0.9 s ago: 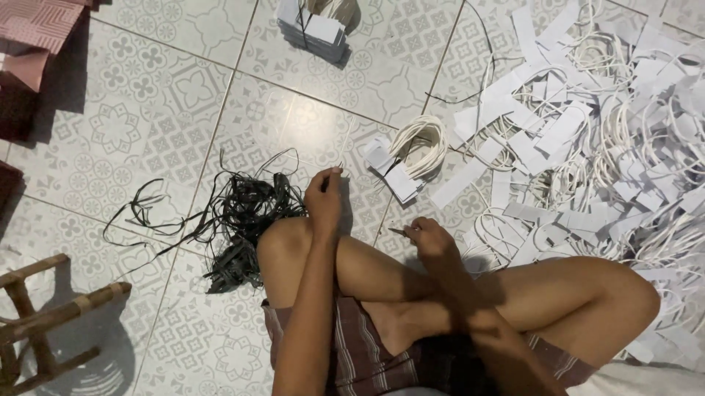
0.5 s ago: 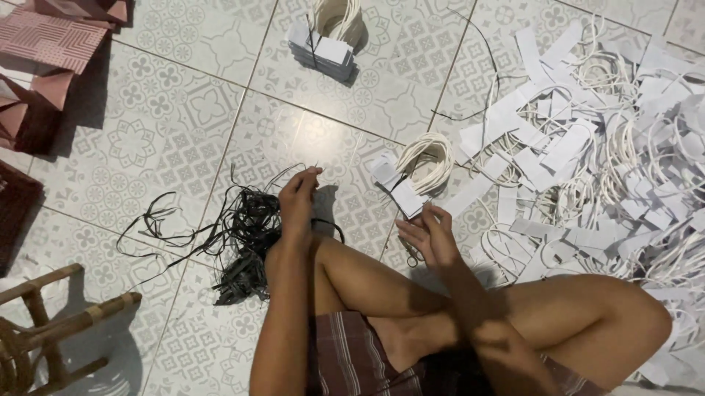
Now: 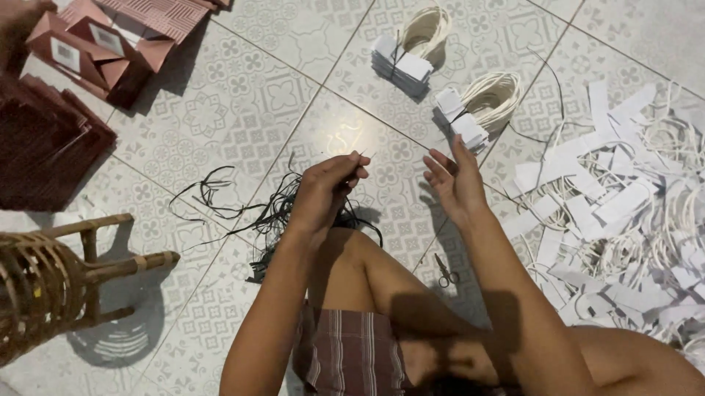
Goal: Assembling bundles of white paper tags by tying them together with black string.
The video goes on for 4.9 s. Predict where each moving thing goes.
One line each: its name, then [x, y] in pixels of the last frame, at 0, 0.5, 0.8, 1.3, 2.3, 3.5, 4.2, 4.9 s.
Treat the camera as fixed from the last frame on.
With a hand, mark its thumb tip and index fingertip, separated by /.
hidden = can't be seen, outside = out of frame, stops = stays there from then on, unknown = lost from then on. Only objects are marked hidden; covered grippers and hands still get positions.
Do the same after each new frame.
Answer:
tangled pile of black string: [278, 220] [278, 220] [278, 220] [288, 243] [292, 213] [292, 213] [267, 246] [228, 282]
single strand of black string: [350, 164] [361, 155] [367, 168] [387, 205] [434, 165] [449, 171] [417, 182] [359, 207]
left hand: [355, 155]/[367, 162] [344, 153]/[361, 158] [300, 144]/[316, 151] [286, 218]/[276, 212] [379, 192]/[380, 169] [269, 183]/[282, 147] [289, 220]/[288, 213] [229, 250]/[216, 241]
right hand: [461, 136]/[454, 143] [356, 158]/[367, 157] [414, 132]/[416, 142] [436, 196]/[444, 195] [507, 137]/[517, 146] [551, 142]/[562, 152] [521, 155]/[529, 159] [434, 169]/[434, 166]

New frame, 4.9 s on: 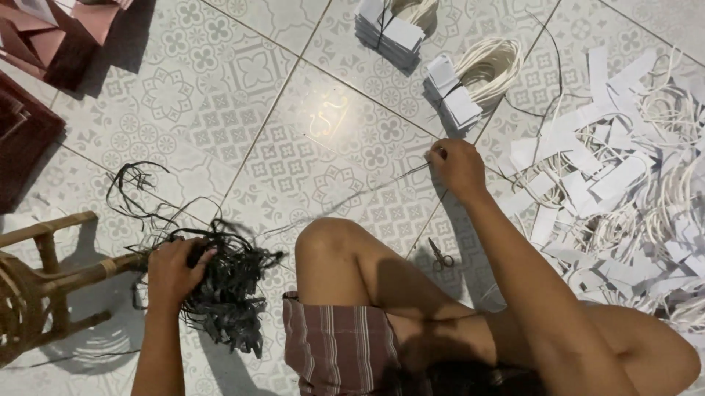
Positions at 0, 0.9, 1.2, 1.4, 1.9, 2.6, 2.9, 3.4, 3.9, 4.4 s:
tied bundle of white tags with cord loops: [470, 82] [470, 82] [470, 82] [470, 82] [470, 82] [450, 78] [426, 36] [420, 16] stops
tangled pile of black string: [218, 284] [204, 274] stops
single strand of black string: [352, 196] [377, 201] [377, 201] [377, 201] [354, 217] [342, 217] [337, 213] [338, 213] [335, 197] [354, 186]
left hand: [216, 252]/[200, 243] [464, 263]/[468, 255] [438, 269]/[448, 243] [435, 280]/[446, 258] [447, 226]/[449, 216] [403, 189]/[409, 188] [399, 177]/[404, 176] [401, 179]/[407, 179] [408, 192]/[407, 187] [429, 216]/[432, 212]
right hand: [434, 155]/[434, 151] [542, 270]/[536, 262] [601, 270]/[614, 253] [598, 264]/[634, 246] [633, 288]/[654, 259] [444, 130]/[445, 93] [423, 89]/[416, 56] [460, 156]/[475, 118] [527, 251]/[540, 230] [541, 261]/[544, 240]

